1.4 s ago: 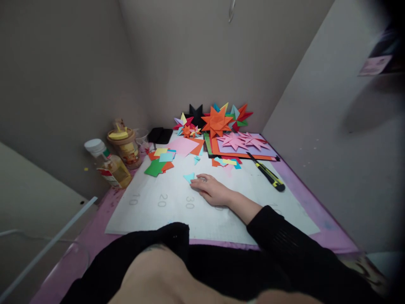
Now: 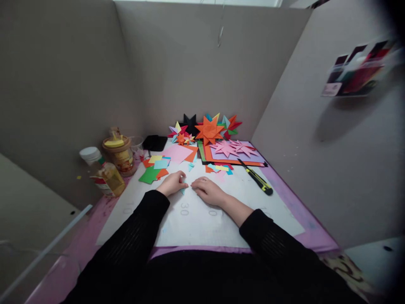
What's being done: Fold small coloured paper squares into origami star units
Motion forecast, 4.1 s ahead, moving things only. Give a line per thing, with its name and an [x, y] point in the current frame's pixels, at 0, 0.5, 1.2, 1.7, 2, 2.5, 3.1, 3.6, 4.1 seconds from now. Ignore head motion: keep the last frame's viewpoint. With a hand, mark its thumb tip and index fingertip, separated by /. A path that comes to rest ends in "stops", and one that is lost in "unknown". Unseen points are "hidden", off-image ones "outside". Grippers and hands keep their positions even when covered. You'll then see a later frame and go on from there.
light blue origami paper: [184, 186] [180, 186] [192, 181] [190, 180] [186, 176] [199, 175] stops
left hand: [188, 185]/[187, 177] [180, 193]/[184, 183] [196, 182]/[195, 178] [196, 182]/[192, 176] [192, 179]/[186, 172] [186, 171]/[180, 167] [197, 177]/[192, 180] [198, 178]/[191, 183] [193, 171]/[192, 174]
right hand: [197, 191]/[190, 188] [198, 187]/[193, 184] [200, 181]/[201, 183] [200, 180]/[202, 183] [203, 176]/[204, 177] [205, 175]/[207, 179] [196, 184]/[202, 187] [198, 180]/[202, 184] [202, 179]/[201, 179]

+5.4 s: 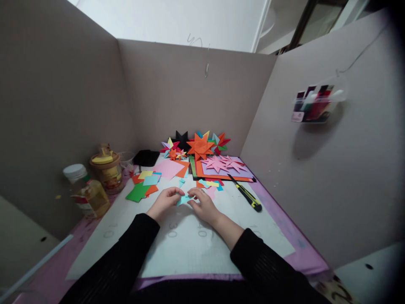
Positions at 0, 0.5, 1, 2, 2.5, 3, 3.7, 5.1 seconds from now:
light blue origami paper: [185, 199] [184, 200] [186, 195] [185, 194] [182, 191] [184, 197] [181, 198] [182, 195]
left hand: [181, 198]/[183, 196] [181, 198]/[184, 195] [185, 201]/[190, 192] [188, 200]/[186, 196] [186, 196]/[184, 194] [190, 202]/[185, 200] [189, 197]/[187, 198] [185, 196]/[182, 186]
right hand: [191, 201]/[188, 197] [191, 201]/[190, 200] [192, 195]/[194, 196] [191, 198]/[193, 198] [192, 199]/[189, 197] [193, 197]/[192, 198] [192, 198]/[191, 195] [188, 205]/[190, 207]

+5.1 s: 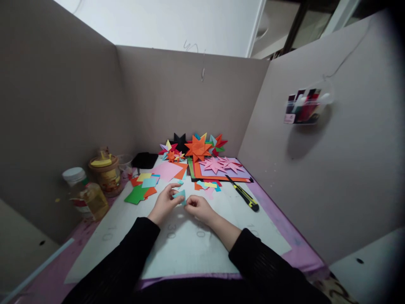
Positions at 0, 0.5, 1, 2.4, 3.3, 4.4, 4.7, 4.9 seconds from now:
light blue origami paper: [180, 196] [186, 196] [191, 197] [191, 195] [189, 194] [195, 193] stops
left hand: [183, 197]/[181, 187] [184, 198]/[183, 189] [186, 203]/[187, 197] [185, 199]/[181, 199] [187, 200]/[185, 199] [187, 200]/[186, 205] stops
right hand: [187, 206]/[189, 208] [189, 200]/[191, 202] [188, 199]/[190, 199] [189, 198]/[191, 198] [189, 201]/[190, 200] [190, 196]/[193, 199] stops

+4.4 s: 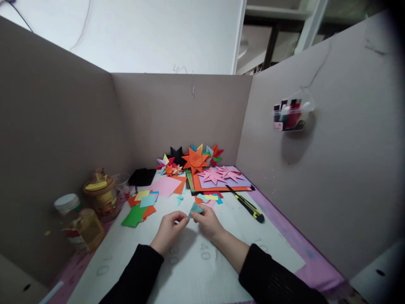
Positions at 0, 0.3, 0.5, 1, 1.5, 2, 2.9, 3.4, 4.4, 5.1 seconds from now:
light blue origami paper: [196, 209] [195, 210] [195, 211] [194, 211] [196, 210] [195, 212] [186, 211] [186, 212] [185, 221] [187, 220]
left hand: [188, 218]/[188, 223] [187, 219]/[187, 224] [187, 216]/[187, 222] [187, 215]/[187, 222] [187, 218]/[187, 225] [188, 220]/[188, 227] [188, 219]/[185, 219] [186, 216]/[184, 214] [189, 225]/[188, 216] [186, 216]/[186, 213]

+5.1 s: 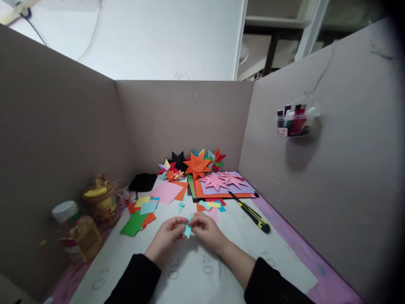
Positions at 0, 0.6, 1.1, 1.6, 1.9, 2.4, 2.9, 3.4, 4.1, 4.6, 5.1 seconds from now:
light blue origami paper: [188, 230] [191, 224] [192, 220] [191, 219] [192, 216] [192, 218] [191, 221] [191, 220] [190, 224] [189, 229] hidden
left hand: [187, 226]/[188, 222] [188, 229]/[189, 221] [188, 226]/[187, 226] [188, 225]/[186, 224] [188, 224]/[186, 226] [189, 226]/[186, 228] [191, 228]/[187, 221] [189, 227]/[186, 222] [188, 228]/[188, 217] [190, 232]/[191, 232] [186, 226]/[187, 231]
right hand: [192, 228]/[189, 227] [194, 225]/[192, 223] [193, 225]/[194, 223] [193, 221]/[195, 221] [193, 220]/[196, 220] [194, 220]/[199, 219] [193, 224]/[199, 218] [194, 221]/[201, 216] [193, 229]/[196, 222] [195, 226]/[196, 221] [191, 229]/[192, 223]

